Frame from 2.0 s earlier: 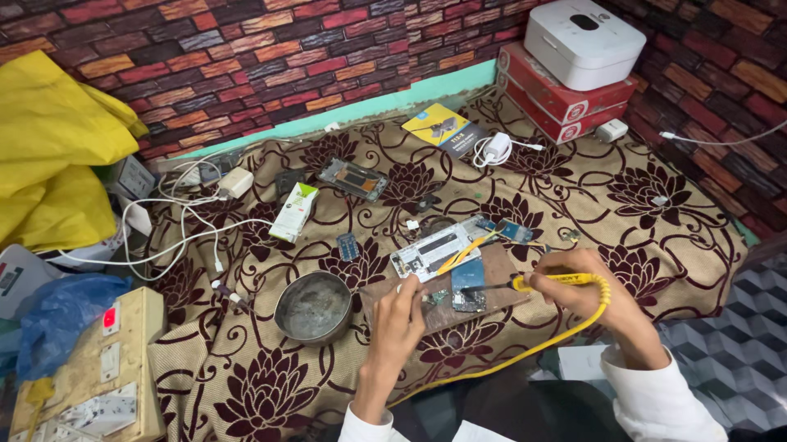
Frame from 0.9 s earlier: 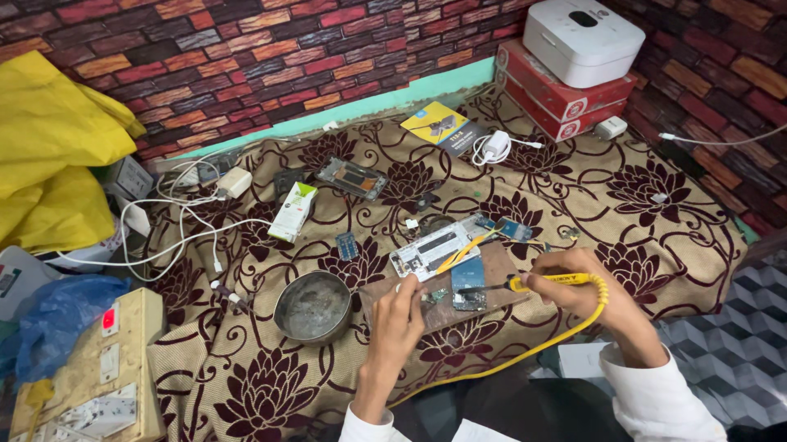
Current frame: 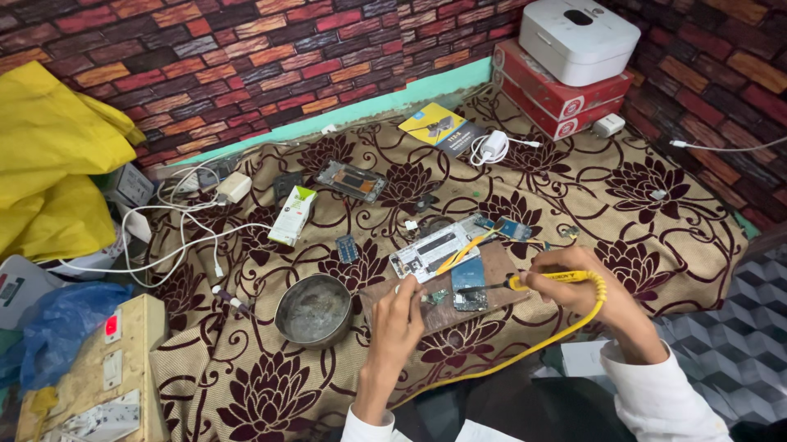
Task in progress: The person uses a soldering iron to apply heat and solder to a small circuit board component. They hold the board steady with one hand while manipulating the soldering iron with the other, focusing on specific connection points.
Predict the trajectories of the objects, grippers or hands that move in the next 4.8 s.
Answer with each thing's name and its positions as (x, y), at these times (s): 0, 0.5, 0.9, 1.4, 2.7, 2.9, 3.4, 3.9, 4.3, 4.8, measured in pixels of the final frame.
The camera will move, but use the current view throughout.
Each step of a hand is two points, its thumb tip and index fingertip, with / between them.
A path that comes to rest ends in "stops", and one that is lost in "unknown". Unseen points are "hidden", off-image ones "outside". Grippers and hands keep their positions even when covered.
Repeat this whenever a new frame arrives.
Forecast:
yellow soldering iron: (528, 281) (532, 281) (535, 277) (532, 278) (514, 289) (515, 288) (507, 299) (502, 303) (504, 301) (511, 297)
right hand: (529, 280)/(531, 288) (537, 279)/(540, 284) (538, 278)/(540, 282) (535, 280)/(536, 286) (515, 288)/(523, 293) (516, 286)/(522, 291) (509, 303)/(515, 305) (501, 304)/(514, 306) (502, 307)/(512, 307) (509, 304)/(511, 300)

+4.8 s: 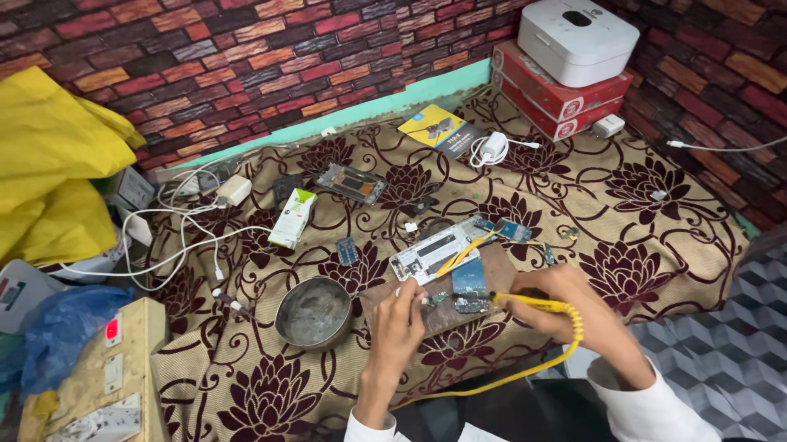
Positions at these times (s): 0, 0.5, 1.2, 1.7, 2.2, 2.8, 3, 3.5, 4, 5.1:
right hand: (508, 305)/(510, 301) (522, 296)/(528, 296) (523, 297)/(526, 297) (524, 295)/(526, 291) (520, 293)/(524, 295) (518, 298)/(527, 297) (518, 296)/(522, 290) (518, 295)/(530, 294) (522, 295)/(529, 290) (520, 294)/(521, 274)

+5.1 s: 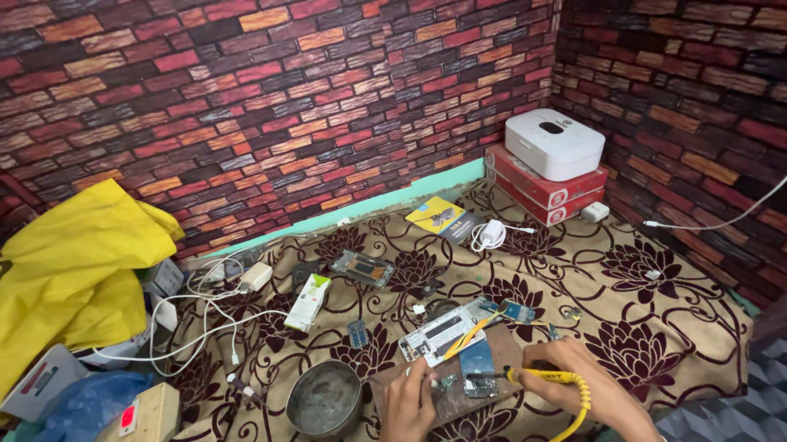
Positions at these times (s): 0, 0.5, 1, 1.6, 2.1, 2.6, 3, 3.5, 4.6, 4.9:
right hand: (523, 379)/(523, 358) (521, 379)/(524, 356) (523, 380)/(522, 357) (519, 382)/(523, 360) (521, 381)/(524, 365) (521, 383)/(527, 378) (521, 384)/(526, 379) (518, 383)/(528, 379) (524, 392)/(528, 387) (529, 379)/(530, 378)

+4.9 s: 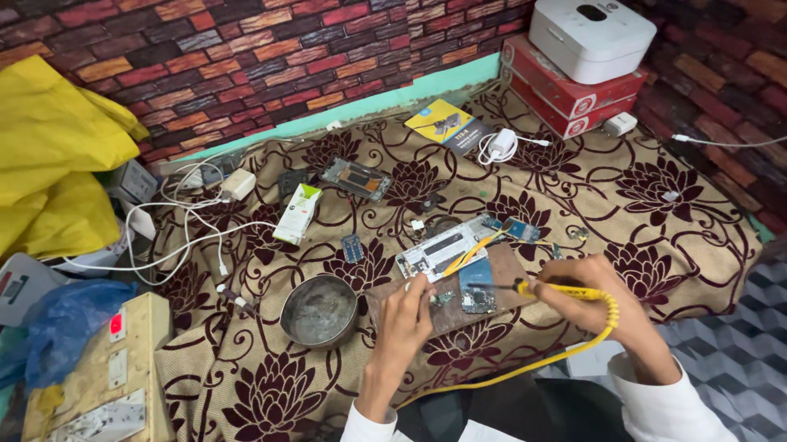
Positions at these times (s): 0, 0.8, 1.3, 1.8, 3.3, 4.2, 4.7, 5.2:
yellow soldering iron: (535, 289) (515, 295) (514, 292) (514, 292) (513, 299) (505, 304) stops
right hand: (539, 289)/(537, 288) (517, 293)/(525, 298) (513, 293)/(521, 297) (513, 293)/(519, 296) (507, 302)/(522, 304) (500, 306)/(517, 310) stops

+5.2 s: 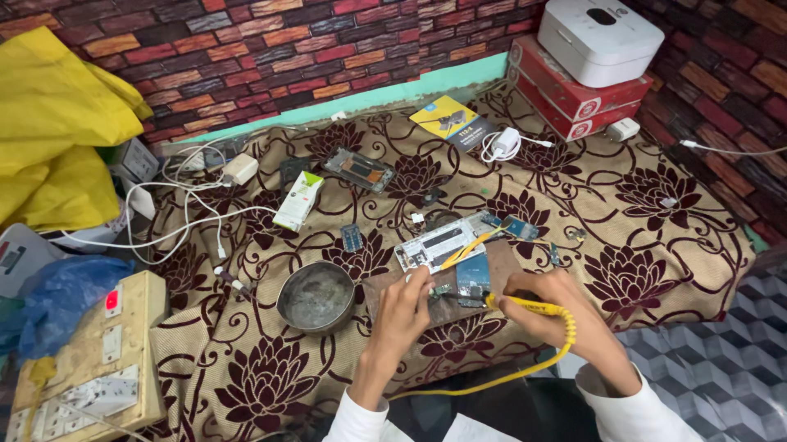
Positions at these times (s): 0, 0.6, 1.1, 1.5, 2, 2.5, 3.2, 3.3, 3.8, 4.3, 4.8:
yellow soldering iron: (502, 301) (502, 298) (504, 298) (503, 301) (533, 291) (543, 293) (547, 297) (546, 290) stops
right hand: (501, 303)/(510, 308) (500, 301)/(511, 307) (500, 299)/(509, 305) (499, 306)/(509, 307) (536, 294)/(532, 291) (543, 295)/(550, 297) (550, 309)/(551, 307) (548, 289)/(554, 297) (538, 303)/(548, 302) (536, 300)/(545, 299) (544, 284)/(549, 276)

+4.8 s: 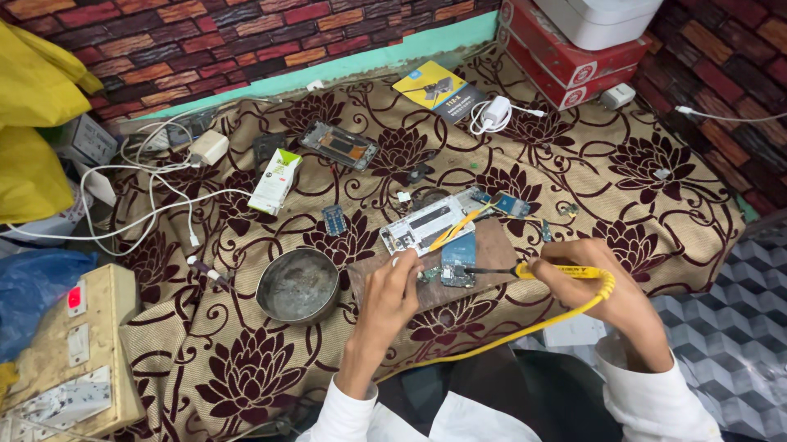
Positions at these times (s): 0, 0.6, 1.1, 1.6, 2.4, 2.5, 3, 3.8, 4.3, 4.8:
yellow soldering iron: (532, 271) (530, 271) (503, 282) (499, 285) (500, 288) (501, 288) (501, 287) (509, 283) (505, 285) (503, 281)
right hand: (535, 262)/(540, 253) (532, 275)/(537, 275) (500, 284)/(512, 290) (499, 289)/(506, 292) (496, 295)/(508, 295) (497, 295)/(508, 293) (497, 294)/(508, 292) (511, 300)/(504, 279) (516, 303)/(508, 276) (514, 293)/(503, 278)

